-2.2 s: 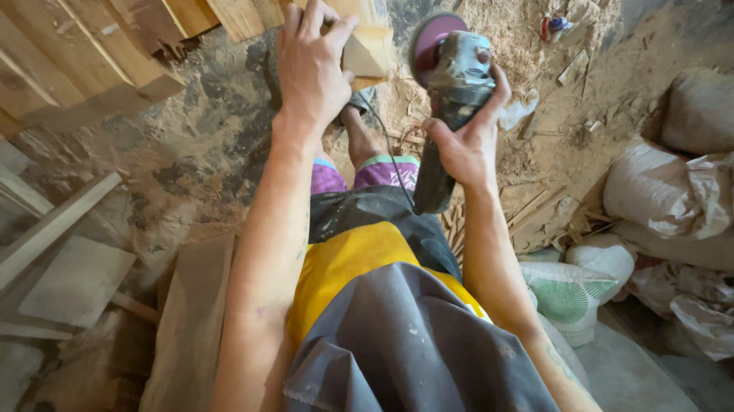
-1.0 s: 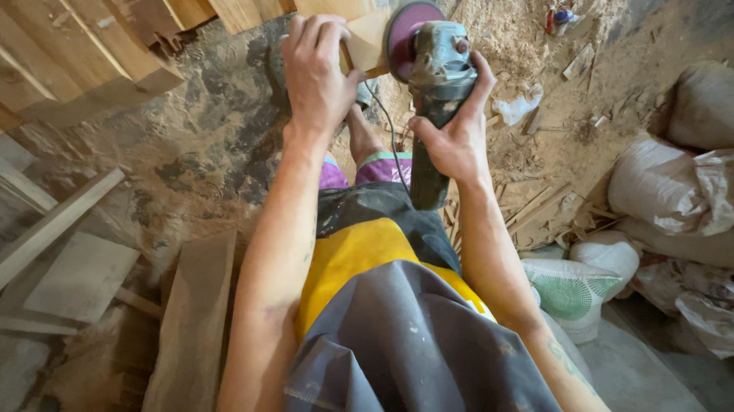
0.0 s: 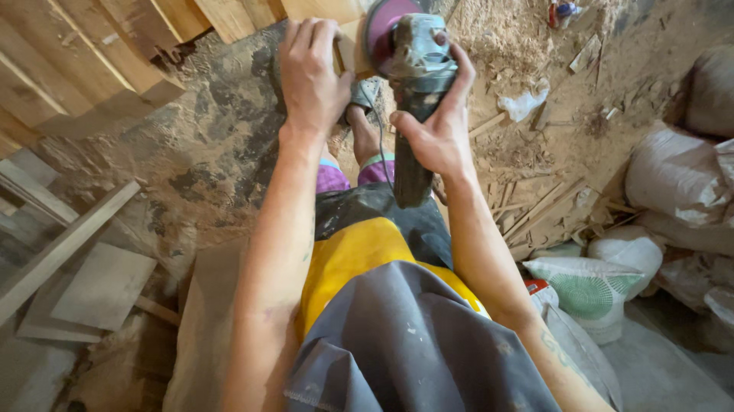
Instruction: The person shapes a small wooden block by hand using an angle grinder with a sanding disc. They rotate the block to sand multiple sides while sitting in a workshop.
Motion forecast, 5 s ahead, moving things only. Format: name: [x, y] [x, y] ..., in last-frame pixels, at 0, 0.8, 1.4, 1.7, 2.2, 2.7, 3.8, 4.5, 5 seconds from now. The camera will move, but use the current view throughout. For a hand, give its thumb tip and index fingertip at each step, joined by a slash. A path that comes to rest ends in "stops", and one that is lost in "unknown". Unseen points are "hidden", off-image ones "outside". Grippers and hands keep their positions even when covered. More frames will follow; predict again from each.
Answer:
angle grinder with sanding disc: [416, 97] [455, 134] [433, 118] [433, 104] [434, 104] [438, 140] [432, 112] [436, 140] [458, 123]
small faceted wooden block: [356, 46] [361, 44] [358, 49] [358, 49] [358, 49] [353, 54] [359, 57] [369, 47] [349, 29]
left hand: [347, 64]/[338, 36] [355, 76]/[343, 23] [346, 73]/[345, 30] [347, 76]/[344, 34] [347, 76]/[346, 33] [332, 66]/[351, 28] [334, 69]/[351, 40] [363, 68]/[363, 29] [360, 55]/[324, 8]
right hand: [402, 117]/[461, 48] [463, 136]/[446, 111] [436, 109]/[421, 93] [435, 88]/[421, 77] [433, 89]/[422, 76] [437, 126]/[428, 113] [430, 99]/[424, 83] [428, 116]/[424, 102] [459, 106]/[440, 106]

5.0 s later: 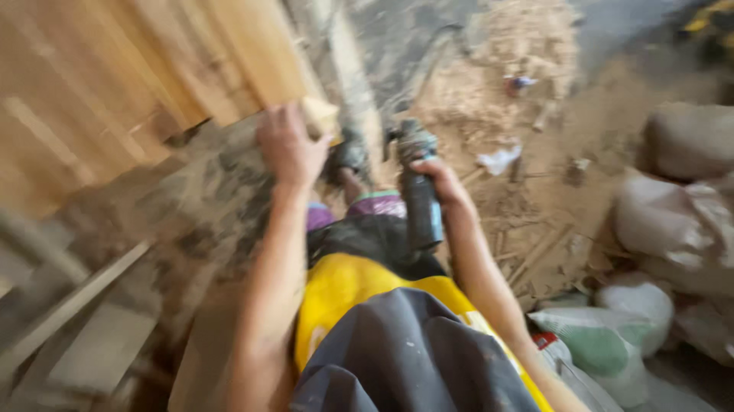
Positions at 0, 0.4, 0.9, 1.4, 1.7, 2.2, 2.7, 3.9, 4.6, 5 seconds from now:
angle grinder with sanding disc: [419, 179] [402, 174] [397, 164] [398, 162] [397, 189] [413, 187] [432, 186] [396, 155] [404, 179] [427, 177]
small faceted wooden block: [319, 116] [328, 122] [333, 126] [333, 124] [329, 124] [293, 130] [332, 153] outside [266, 50] [320, 102]
left hand: [329, 133]/[299, 103] [321, 141]/[319, 104] [315, 134]/[323, 116] [322, 140]/[324, 116] [328, 146]/[322, 115] [312, 133]/[304, 126] [310, 159]/[324, 145] outside [228, 43]/[248, 8] [298, 113]/[296, 92]
right hand: [415, 165]/[402, 167] [402, 164]/[394, 156] [395, 151]/[386, 145] [392, 148]/[382, 153] [394, 174]/[383, 180] [414, 175]/[398, 179] [437, 171]/[418, 173] [409, 146]/[386, 138] [414, 169]/[386, 165] [439, 166]/[413, 163]

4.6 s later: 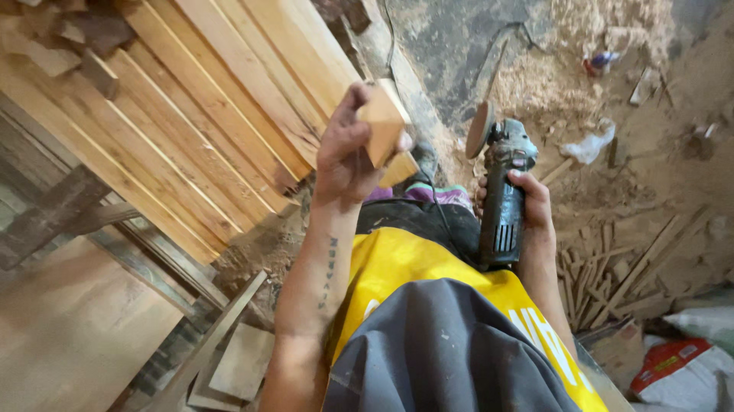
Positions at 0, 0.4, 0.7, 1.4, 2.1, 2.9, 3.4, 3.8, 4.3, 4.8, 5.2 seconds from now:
angle grinder with sanding disc: [505, 185] [530, 179] [533, 180] [508, 189] [503, 187] [503, 183] [504, 191] [504, 192] [529, 194] [554, 166] [530, 137]
small faceted wooden block: [382, 120] [423, 143] [415, 141] [431, 153] [434, 155] [434, 156] [428, 157] [428, 156] [431, 150] [414, 140] hidden
left hand: [359, 125]/[366, 95] [409, 157]/[403, 140] [427, 144]/[403, 129] [435, 163]/[418, 144] [436, 165]/[421, 145] [436, 165]/[421, 147] [434, 166]/[420, 148] [433, 165]/[418, 147] [438, 167]/[421, 141] [404, 147]/[395, 131] outside
right hand: [514, 175]/[484, 176] [540, 166]/[511, 168] [546, 174]/[515, 171] [509, 180]/[490, 170] [503, 179]/[488, 172] [497, 169]/[484, 174] [498, 177]/[487, 172] [495, 175]/[484, 171] [529, 182]/[515, 175] [556, 150]/[531, 162] [542, 127]/[514, 120]

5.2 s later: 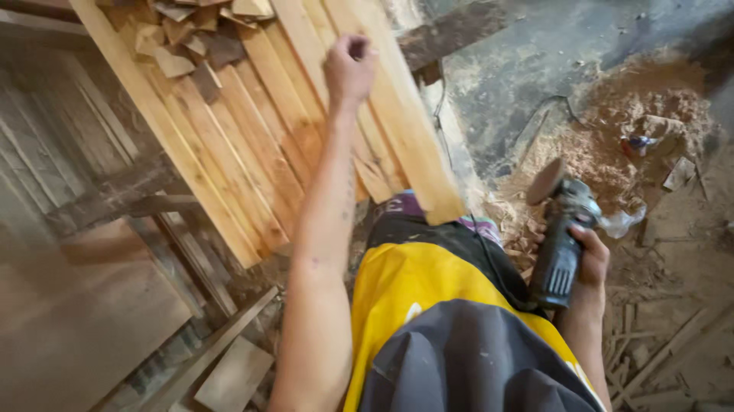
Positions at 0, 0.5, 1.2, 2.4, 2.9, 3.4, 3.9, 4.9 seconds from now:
angle grinder with sanding disc: [564, 237] [538, 274] [567, 277] [509, 214] [519, 215] [511, 208] [525, 209] [511, 212]
small faceted wooden block: hidden outside [433, 164] [458, 184] [458, 184] [458, 184] [445, 185] [453, 188]
left hand: [371, 43]/[364, 37] outside [433, 182]/[427, 154] [457, 202]/[444, 175] [458, 200]/[443, 173] [455, 202]/[442, 176] [457, 206]/[425, 187] [446, 202]/[441, 179]
right hand: [578, 232]/[551, 216] [552, 291]/[540, 256] [586, 303]/[564, 256] [498, 229]/[530, 184] [508, 228]/[542, 183] [502, 221]/[534, 175] [510, 221]/[548, 177] [499, 225]/[528, 177]

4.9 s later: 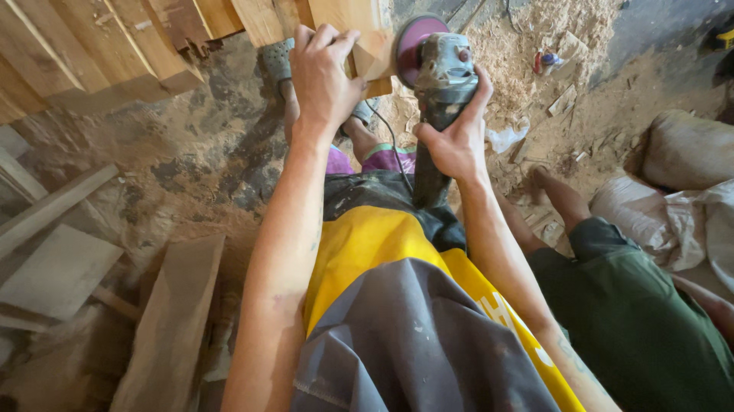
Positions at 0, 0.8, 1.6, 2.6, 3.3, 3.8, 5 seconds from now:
angle grinder with sanding disc: [440, 109] [428, 113] [445, 118] [432, 113] [453, 116] [435, 112] [431, 109]
left hand: [357, 77]/[356, 33] [357, 75]/[357, 32] [363, 79]/[352, 37] [368, 75]/[364, 47] [384, 81]/[345, 44] [363, 76]/[359, 42] [366, 74]/[365, 47]
right hand: [421, 124]/[478, 61] [411, 129]/[469, 66] [426, 133]/[486, 75] [416, 130]/[473, 71] [437, 130]/[497, 79] [416, 130]/[473, 68] [414, 126]/[472, 64]

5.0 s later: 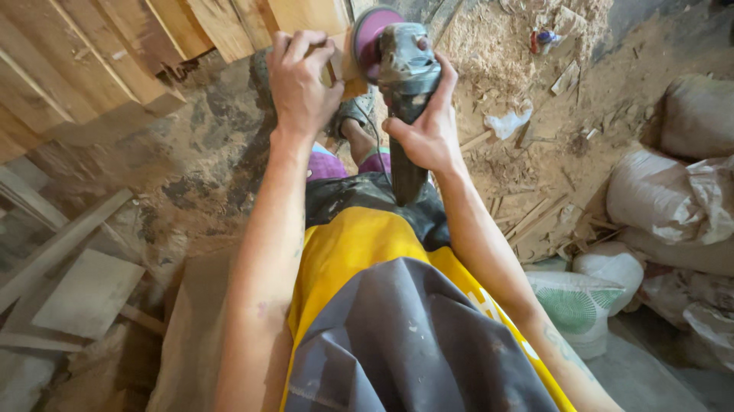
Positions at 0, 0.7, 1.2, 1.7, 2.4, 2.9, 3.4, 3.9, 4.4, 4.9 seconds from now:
angle grinder with sanding disc: [407, 103] [435, 129] [419, 126] [421, 103] [419, 126] [425, 139] [424, 130] [421, 121] [418, 114] [429, 132]
small faceted wooden block: [343, 55] [340, 59] [339, 55] [344, 59] [337, 59] [318, 68] [341, 59] [351, 65] [347, 64] [345, 61]
left hand: [339, 76]/[333, 50] [338, 83]/[329, 43] [332, 84]/[327, 49] [332, 76]/[330, 55] [332, 84]/[326, 52] [321, 89]/[296, 54] [338, 85]/[333, 53] stops
right hand: [393, 122]/[442, 54] [436, 130]/[430, 103] [415, 120]/[412, 97] [413, 92]/[406, 77] [410, 113]/[406, 96] [420, 124]/[418, 105] [418, 117]/[414, 98] [415, 105]/[406, 96] [411, 99]/[405, 89] [426, 117]/[421, 106]

